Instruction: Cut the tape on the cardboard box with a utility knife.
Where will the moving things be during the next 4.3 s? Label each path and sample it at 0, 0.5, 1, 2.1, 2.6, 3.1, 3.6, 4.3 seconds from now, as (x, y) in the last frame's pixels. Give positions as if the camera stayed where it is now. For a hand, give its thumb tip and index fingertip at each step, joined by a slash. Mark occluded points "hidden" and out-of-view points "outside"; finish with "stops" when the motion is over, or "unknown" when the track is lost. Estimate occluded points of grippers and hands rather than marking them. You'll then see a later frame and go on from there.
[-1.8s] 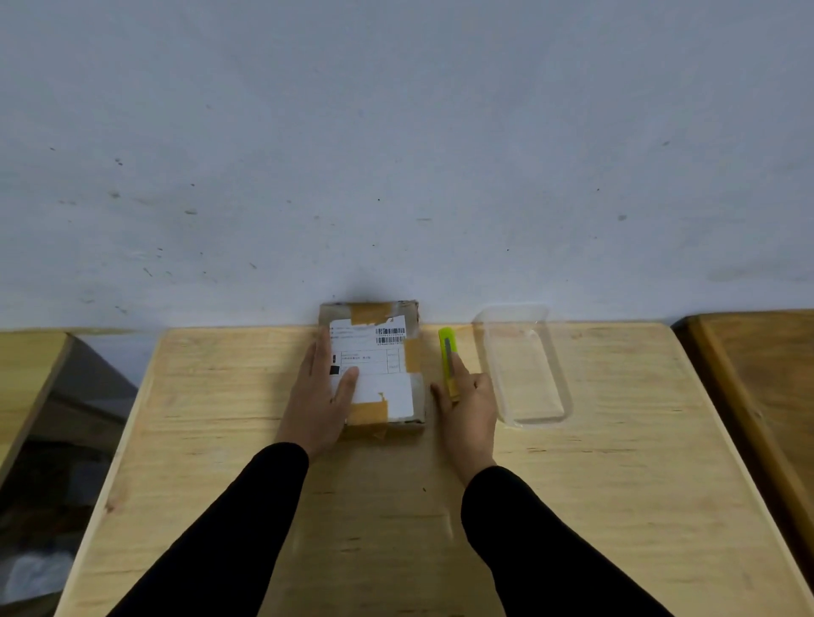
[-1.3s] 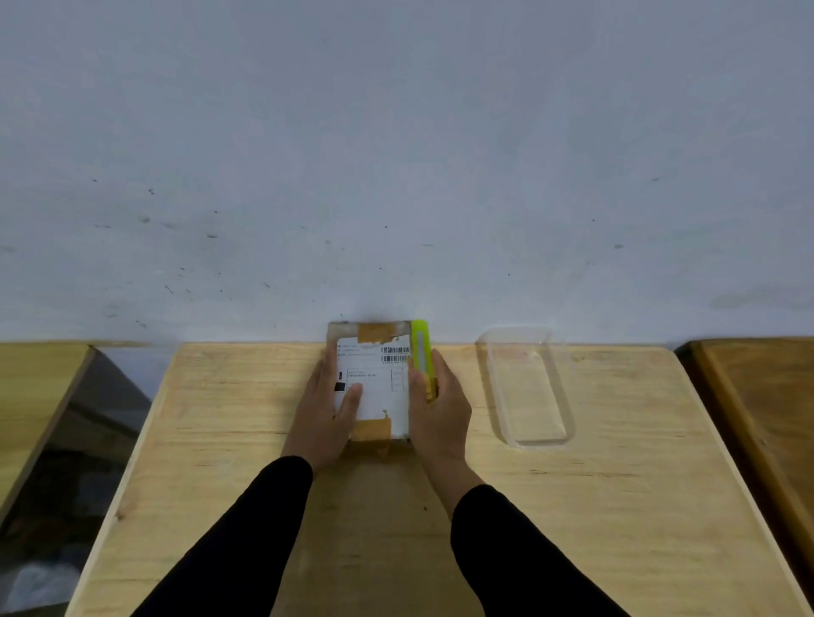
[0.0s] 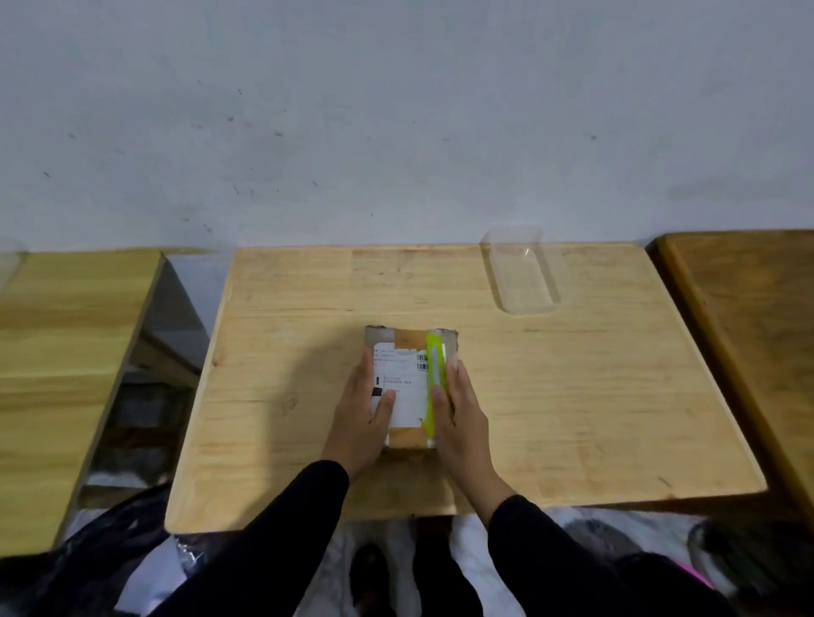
small cardboard box: (410, 387) (408, 396) (411, 399) (408, 390) (400, 395) (397, 396) (394, 396) (392, 391)
yellow-green utility knife: (436, 382) (442, 375) (467, 362) (424, 311) (411, 313) (430, 314) (467, 341) (466, 401)
left hand: (391, 385)/(370, 342) (388, 378)/(369, 344) (389, 372)/(360, 336) (382, 363)/(350, 325) (377, 367)/(345, 330) stops
right hand: (434, 381)/(448, 352) (453, 391)/(451, 369) (472, 384)/(469, 336) (439, 304)/(413, 300) (428, 305)/(401, 306) (453, 303)/(419, 307) (477, 350)/(460, 326) (474, 414)/(468, 380)

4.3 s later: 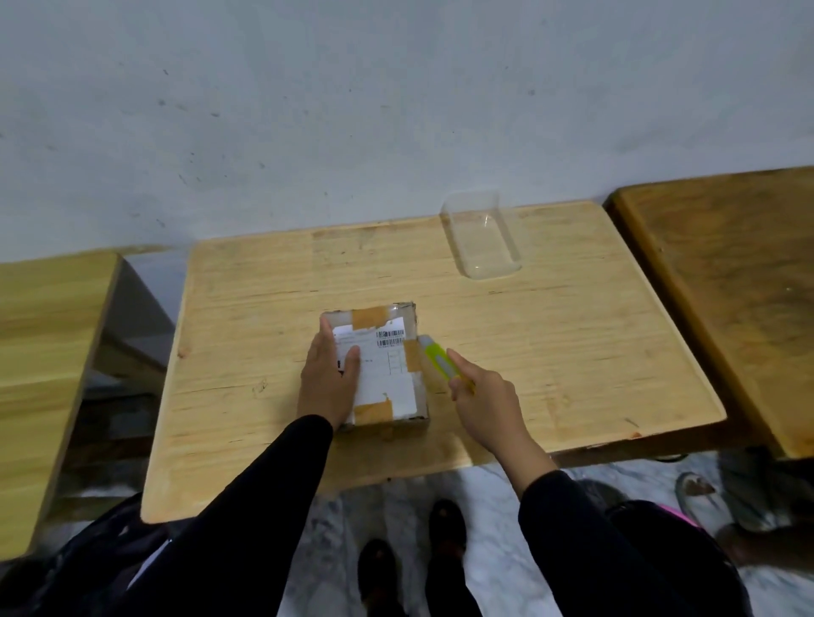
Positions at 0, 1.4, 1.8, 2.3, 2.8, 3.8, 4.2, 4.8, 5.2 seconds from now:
yellow-green utility knife: (446, 365) (389, 417) (391, 417) (444, 380) (427, 382) (433, 391) (436, 402) (457, 351) (436, 269)
right hand: (454, 377)/(447, 345) (410, 412)/(367, 398) (428, 408)/(368, 400) (463, 392)/(434, 361) (432, 396)/(429, 365) (433, 405)/(432, 368) (433, 426)/(439, 372) (456, 389)/(467, 350) (435, 290)/(446, 273)

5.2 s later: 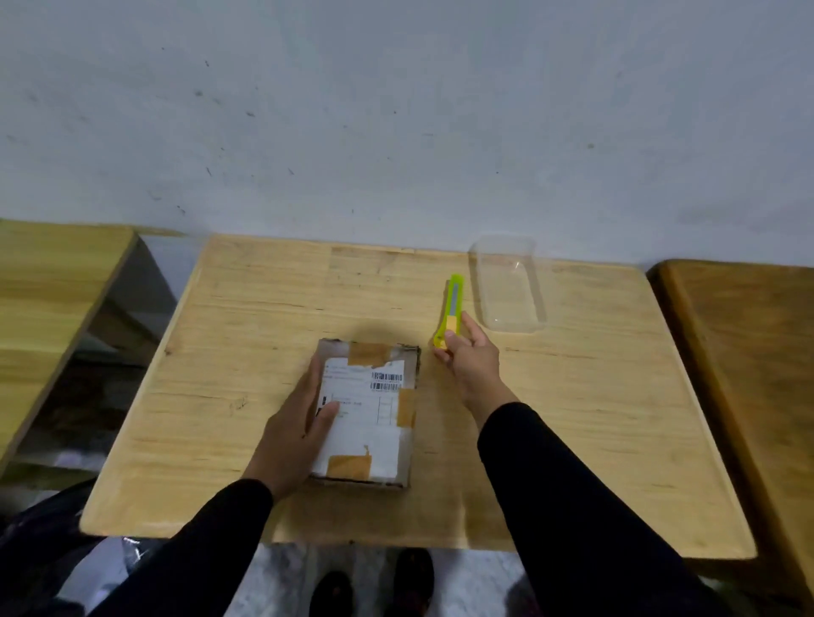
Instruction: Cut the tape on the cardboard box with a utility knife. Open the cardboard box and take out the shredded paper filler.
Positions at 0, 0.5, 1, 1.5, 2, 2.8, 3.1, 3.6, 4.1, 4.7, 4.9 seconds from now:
small cardboard box: (364, 412) (371, 410) (367, 409) (377, 389) (381, 386) (377, 387) (377, 396) (380, 366) (382, 360) stops
yellow-green utility knife: (452, 312) (451, 288) (453, 279) stops
left hand: (337, 399)/(320, 349) (347, 395)/(328, 348) (359, 431)/(331, 370) (341, 419)/(320, 355) (349, 390)/(320, 340) (354, 439)/(311, 346) (354, 442)/(322, 355) (358, 443)/(315, 344) (360, 408)/(346, 321) (371, 412)/(368, 331) (363, 405)/(372, 331)
right hand: (446, 336)/(461, 318) (447, 322)/(465, 307) (419, 345)/(415, 331) (444, 369)/(450, 347) (421, 441)/(449, 406) (423, 433)/(423, 429) (438, 389)/(434, 384) (440, 326)/(439, 305) (390, 392)/(390, 326) (375, 414)/(379, 336) (385, 413)/(381, 335)

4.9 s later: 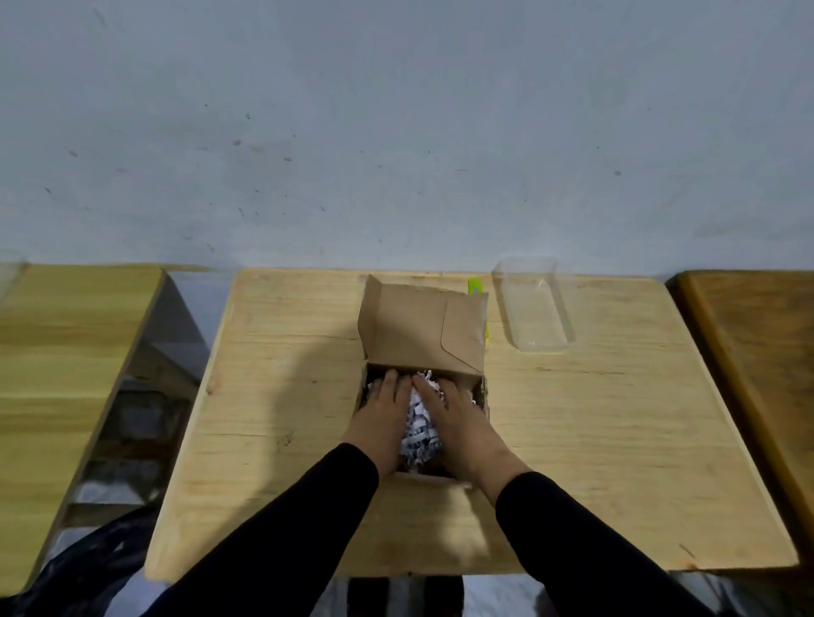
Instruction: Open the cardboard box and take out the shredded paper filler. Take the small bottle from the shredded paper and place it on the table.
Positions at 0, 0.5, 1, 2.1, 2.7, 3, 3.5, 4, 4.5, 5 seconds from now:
bunch of shredded white paper: (421, 422) (422, 422) (423, 418) (432, 398) (588, 378) (614, 423) (613, 444) stops
left hand: (402, 438)/(407, 364) (409, 435)/(415, 379) (417, 424)/(422, 386) (429, 419)/(426, 382) (577, 402)/(582, 332) (615, 441)/(606, 403) (615, 460)/(593, 386) (591, 409)/(578, 361) (440, 395)/(417, 358) (377, 421)/(370, 373)
right hand: (427, 446)/(417, 369) (429, 440)/(419, 376) (419, 441)/(419, 388) (429, 425)/(431, 365) (587, 414)/(587, 351) (617, 455)/(604, 399) (624, 465)/(611, 389) (638, 395)/(626, 369) (517, 408)/(504, 376) (461, 426)/(460, 402)

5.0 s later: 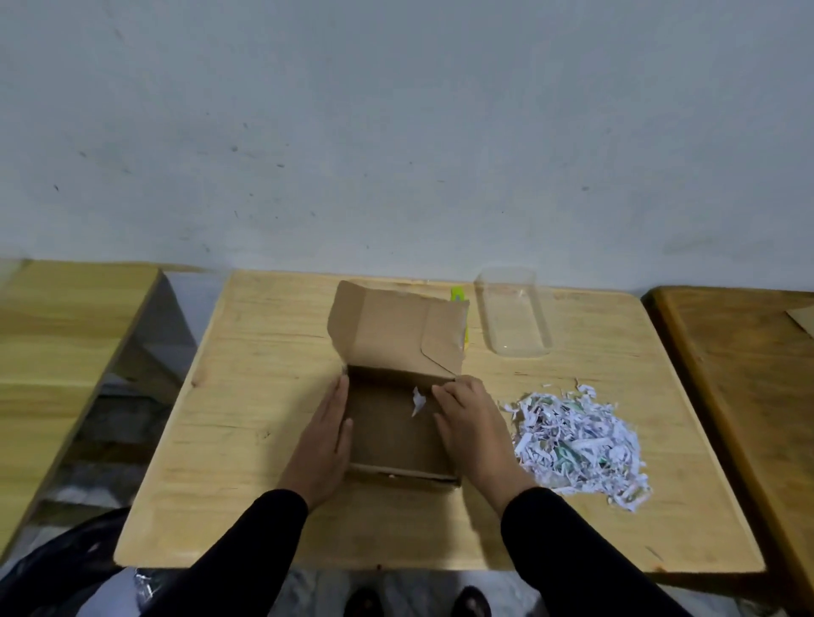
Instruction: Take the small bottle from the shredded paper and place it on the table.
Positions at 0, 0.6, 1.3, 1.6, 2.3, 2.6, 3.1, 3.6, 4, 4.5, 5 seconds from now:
white paper scrap: (417, 402) (403, 413) hidden hidden hidden hidden hidden hidden hidden hidden hidden
left hand: (352, 414)/(347, 368) (351, 415)/(343, 372) (462, 405)/(460, 398) (549, 449)/(527, 419) (548, 454)/(551, 410) (537, 433)/(535, 414) (445, 405)/(438, 384) (378, 432)/(340, 378) (377, 433)/(337, 380) (378, 433)/(336, 382) (503, 414)/(488, 390)
right hand: (434, 424)/(434, 400) (401, 404)/(403, 403) (539, 406)/(529, 386) (569, 416)/(562, 383) (591, 439)/(578, 422) (618, 419)/(594, 402) (506, 397)/(498, 373) (413, 408)/(406, 388) (412, 406)/(407, 401) (407, 401)/(401, 404) (574, 394)/(547, 378)

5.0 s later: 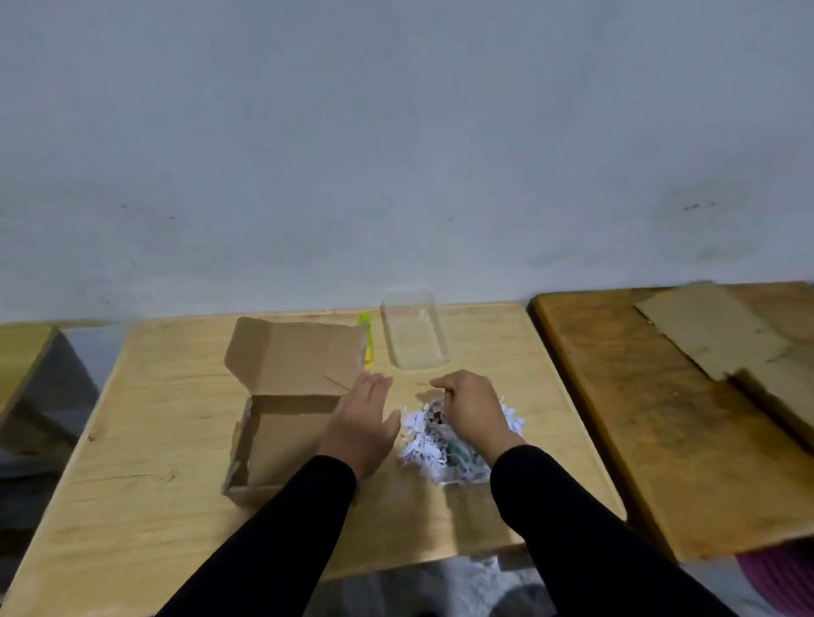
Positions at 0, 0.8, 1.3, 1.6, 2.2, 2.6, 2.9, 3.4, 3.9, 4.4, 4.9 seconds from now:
bunch of shredded white paper: (457, 441) (477, 441) (478, 440) (476, 441) (482, 438) (487, 443) (487, 441) (489, 440) (484, 440) stops
left hand: (393, 417)/(384, 399) (445, 408)/(445, 407) (459, 423)/(454, 401) (443, 423)/(447, 408) (423, 413)/(422, 381) (429, 408)/(424, 399) (435, 415)/(426, 400) (464, 451)/(423, 410) (455, 440)/(421, 402) (448, 436)/(420, 403) (444, 434)/(422, 409)
right hand: (452, 391)/(433, 381) (501, 409)/(497, 410) (490, 423)/(483, 398) (502, 418)/(489, 416) (524, 413)/(512, 384) (482, 413)/(478, 395) (491, 416)/(491, 410) (508, 421)/(505, 416) (487, 405)/(491, 414) (498, 429)/(487, 419) (489, 429)/(488, 408)

